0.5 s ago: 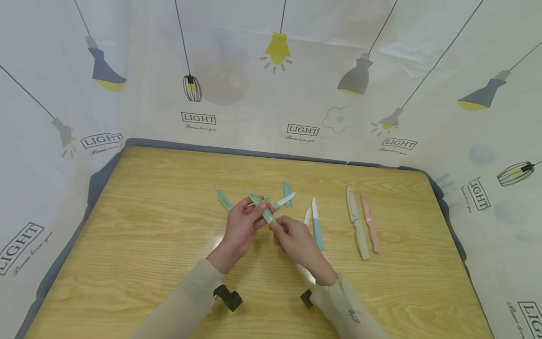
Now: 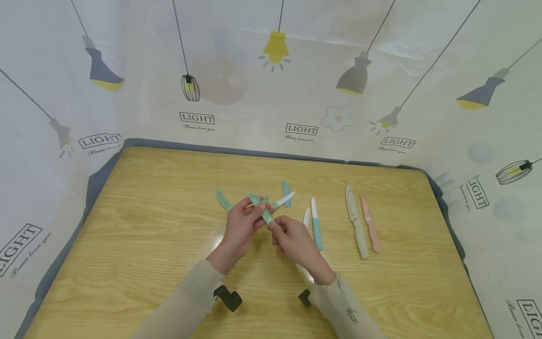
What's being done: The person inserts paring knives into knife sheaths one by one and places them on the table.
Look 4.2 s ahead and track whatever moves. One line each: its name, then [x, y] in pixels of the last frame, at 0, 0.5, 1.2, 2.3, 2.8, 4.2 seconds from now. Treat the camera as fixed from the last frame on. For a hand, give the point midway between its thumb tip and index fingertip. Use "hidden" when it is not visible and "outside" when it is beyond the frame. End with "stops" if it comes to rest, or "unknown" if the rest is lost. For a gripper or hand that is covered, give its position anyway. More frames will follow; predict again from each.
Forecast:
green paring knife: [274, 224] [277, 222] [312, 216] [378, 220] [383, 224] [381, 223]
green knife sheath: [261, 208] [261, 208] [299, 200] [371, 202] [377, 208] [376, 207]
left hand: [264, 198] [262, 197] [266, 196] [228, 198] [216, 196] [227, 189]
right hand: [270, 224] [276, 219] [311, 217] [373, 219] [378, 225] [379, 222]

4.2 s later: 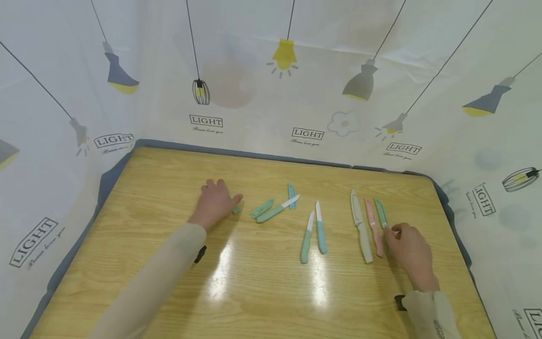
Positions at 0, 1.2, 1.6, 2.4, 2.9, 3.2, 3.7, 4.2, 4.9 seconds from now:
green paring knife: [307, 237] [307, 237] [307, 237] [307, 237] [307, 237] [307, 237] [306, 232] [306, 229] [313, 227]
green knife sheath: [235, 207] [233, 198] [231, 194] [241, 203] [248, 206] stops
left hand: [234, 190] [233, 200] [233, 194] [245, 198] [251, 200] [251, 201] [251, 201] [253, 201] [254, 197]
right hand: [384, 226] [378, 226] [368, 223] [337, 226] [315, 228] [308, 236] [306, 236] [311, 237] [310, 225]

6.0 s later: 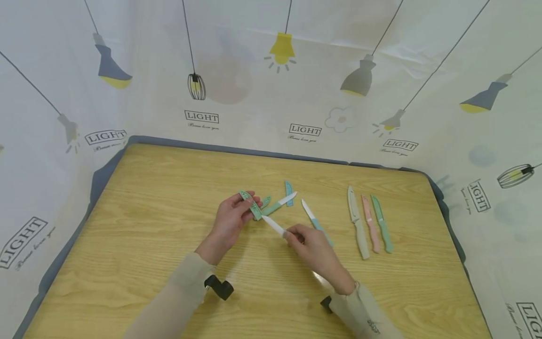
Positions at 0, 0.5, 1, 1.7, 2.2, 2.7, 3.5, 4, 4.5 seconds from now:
green paring knife: [287, 235] [285, 235] [282, 235] [281, 233] [279, 231] [278, 229] [278, 226] [280, 224] [295, 228]
green knife sheath: [252, 205] [252, 205] [252, 205] [255, 205] [255, 205] [258, 205] [261, 205] [265, 208] [280, 210]
left hand: [255, 195] [256, 194] [256, 195] [259, 196] [259, 196] [262, 196] [265, 195] [267, 197] [274, 198]
right hand: [284, 231] [282, 231] [281, 232] [279, 230] [277, 227] [276, 224] [276, 221] [277, 219] [293, 225]

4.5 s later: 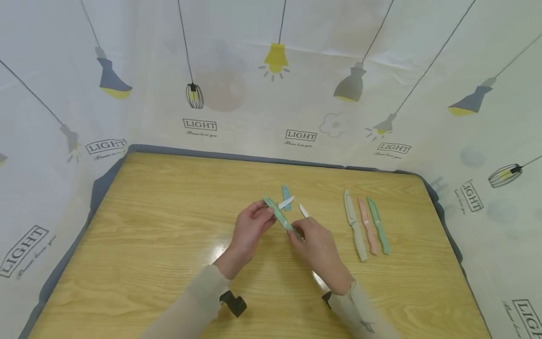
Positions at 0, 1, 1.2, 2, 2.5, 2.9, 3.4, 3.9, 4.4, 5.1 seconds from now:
green paring knife: [291, 230] [384, 223] [387, 223] [392, 228] [392, 229] [386, 223] stops
green knife sheath: [277, 213] [374, 205] [380, 207] [385, 212] stops
left hand: [271, 202] [229, 198] [224, 198] [221, 200] [224, 200] [243, 197] [258, 198] [261, 195] [263, 199] [255, 201]
right hand: [291, 228] [377, 219] [382, 222] [388, 227] [387, 228] [387, 223] [380, 218] [370, 219] [369, 219] [361, 220]

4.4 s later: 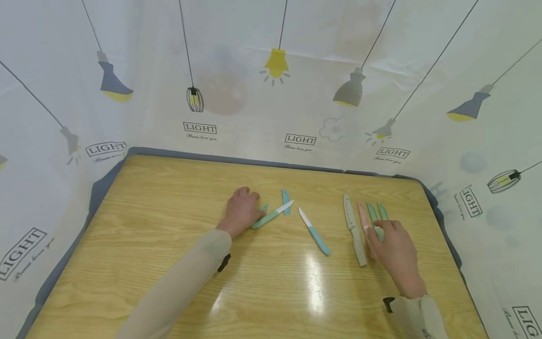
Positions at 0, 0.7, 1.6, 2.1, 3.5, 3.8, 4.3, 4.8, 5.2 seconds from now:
green knife sheath: [262, 209] [253, 204] [234, 206] [233, 209] [226, 216] stops
left hand: [262, 202] [255, 204] [241, 195] [239, 197] [231, 204] stops
right hand: [368, 223] [361, 224] [330, 221] [311, 220] [266, 214] [265, 214] [276, 220] [271, 217] [270, 225]

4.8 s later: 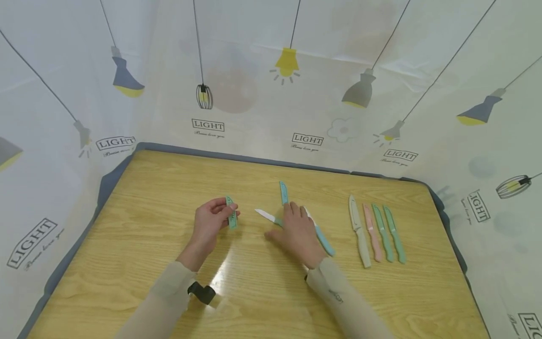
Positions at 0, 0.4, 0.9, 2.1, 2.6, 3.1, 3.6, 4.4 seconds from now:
green paring knife: [278, 221] [277, 222] [274, 226] [293, 240] [288, 246] [287, 245] [286, 244] [285, 240]
green knife sheath: [231, 213] [231, 213] [231, 213] [246, 211] [252, 210] [256, 211] stops
left hand: [236, 201] [236, 201] [236, 202] [249, 199] [253, 199] [257, 200] [259, 200] [258, 204]
right hand: [277, 216] [275, 224] [280, 224] [294, 241] [292, 247] [290, 248] [290, 246] [288, 242]

